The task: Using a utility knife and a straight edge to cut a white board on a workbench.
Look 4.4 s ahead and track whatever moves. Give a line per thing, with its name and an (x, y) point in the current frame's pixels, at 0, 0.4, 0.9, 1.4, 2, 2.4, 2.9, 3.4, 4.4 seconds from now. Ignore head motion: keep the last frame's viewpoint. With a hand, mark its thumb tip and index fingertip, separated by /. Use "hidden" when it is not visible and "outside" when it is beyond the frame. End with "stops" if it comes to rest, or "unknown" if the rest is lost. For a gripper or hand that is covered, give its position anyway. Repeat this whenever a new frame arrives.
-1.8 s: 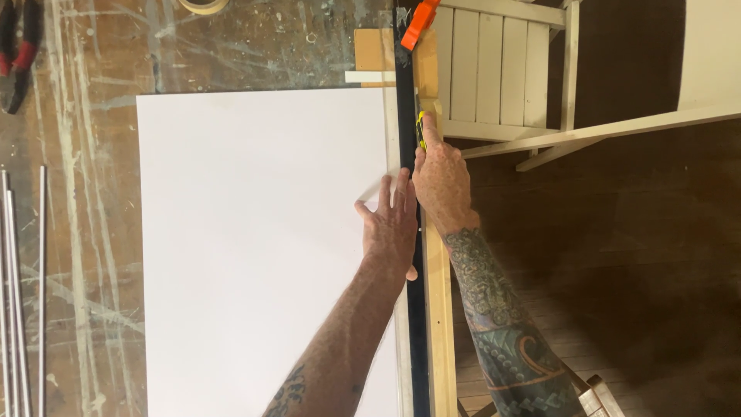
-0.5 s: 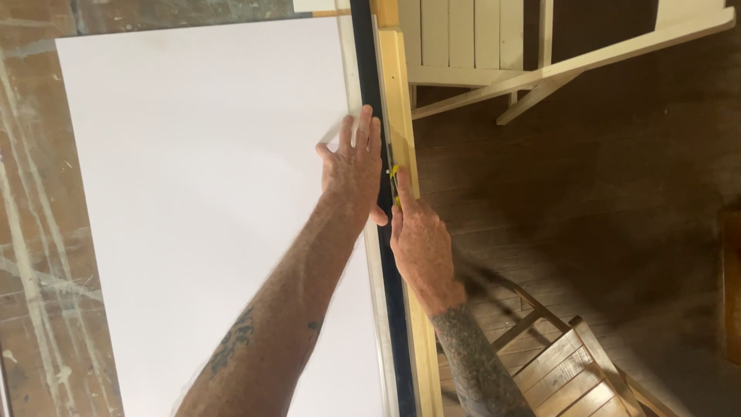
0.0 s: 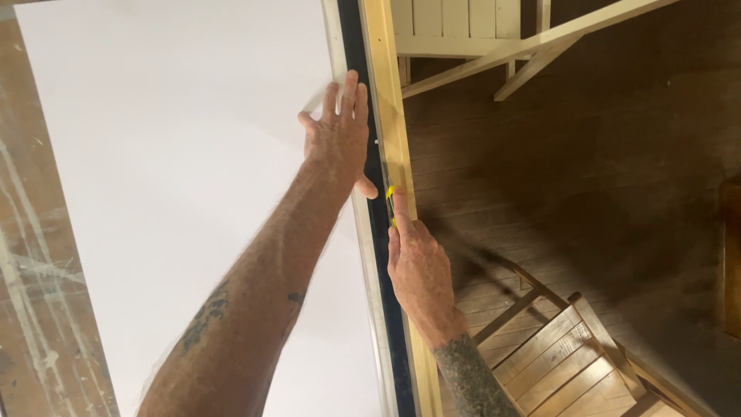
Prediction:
yellow and black utility knife: (393, 208) (398, 259) (403, 297) (402, 304) (402, 312) (408, 355) outside outside outside
left hand: (375, 202)/(361, 89) (372, 201)/(360, 84) (373, 198)/(362, 85) (391, 336)/(382, 256) (393, 340)/(380, 255) (390, 340)/(380, 255) (388, 340)/(379, 248) (389, 338)/(377, 246) (391, 346)/(371, 259)
right hand: (392, 234)/(397, 192) (396, 287)/(405, 244) (400, 325)/(412, 281) (400, 325)/(405, 286) (403, 335)/(405, 294) (409, 379)/(411, 339) outside/(427, 407) outside outside

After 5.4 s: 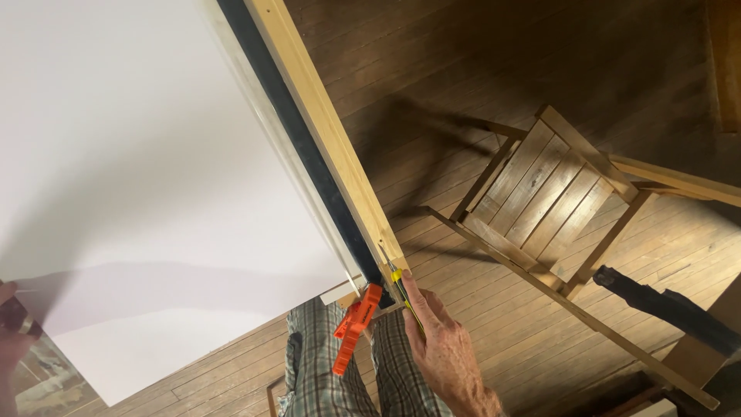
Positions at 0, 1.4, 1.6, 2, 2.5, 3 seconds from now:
yellow and black utility knife: (405, 295) hidden hidden (396, 284) (397, 288) (419, 311)
large white board: (122, 127) (102, 124) (106, 124) (88, 109) stops
left hand: (29, 300)/(19, 288) (28, 285)/(32, 281) (36, 286)/(31, 277) (52, 277)/(11, 278) (331, 284)/(324, 253) (356, 289)/(354, 264)

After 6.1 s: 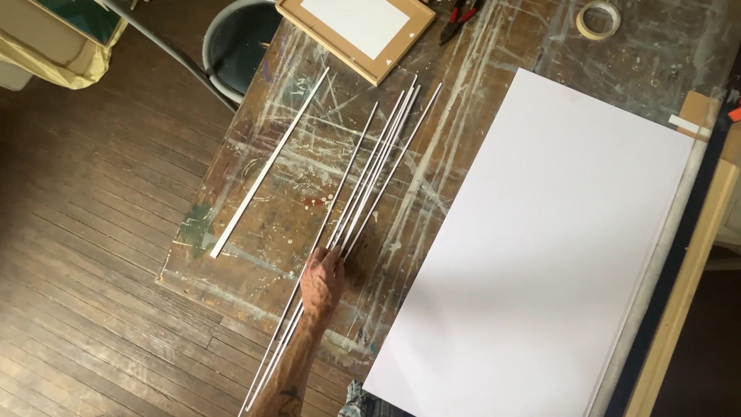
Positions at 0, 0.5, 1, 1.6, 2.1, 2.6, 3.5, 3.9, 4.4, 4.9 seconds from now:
yellow and black utility knife: hidden hidden hidden outside (735, 333) (730, 328) (731, 325) (730, 328) (735, 316) (729, 303)
large white board: (538, 266) (538, 266) (538, 266) (538, 266) (544, 244) (556, 245) (555, 240) (552, 244) (563, 245) (547, 241)
left hand: (340, 262)/(340, 250) (333, 274)/(332, 264) (406, 327)/(393, 295) (420, 255)/(406, 251) (457, 238)/(439, 223) (472, 237)/(450, 224) (470, 247)/(447, 229) (480, 248)/(446, 229) (500, 218)/(472, 206) (490, 199)/(465, 190)

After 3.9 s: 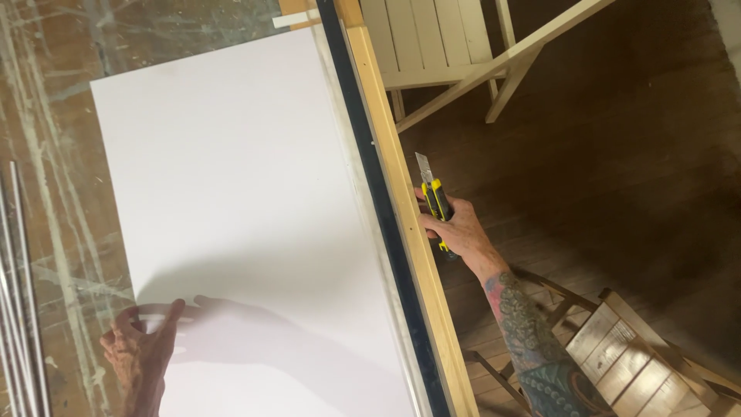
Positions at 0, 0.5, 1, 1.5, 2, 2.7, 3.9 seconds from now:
yellow and black utility knife: (438, 204) (433, 189) (425, 178) (424, 177) (437, 195) (434, 196) (355, 306)
large white board: (252, 243) (253, 239) (253, 240) (252, 239) (254, 237) (251, 240) (252, 292)
left hand: (182, 308)/(138, 315) (162, 269)/(134, 275) (152, 250)/(127, 258) (151, 260)/(130, 258) (184, 316)/(143, 319) (192, 324)/(143, 320) outside
right hand: (422, 221)/(412, 197) (413, 200)/(409, 177) (410, 188)/(404, 170) (410, 189)/(404, 173) (414, 204)/(413, 191) (417, 207)/(414, 194) (340, 314)/(360, 283)

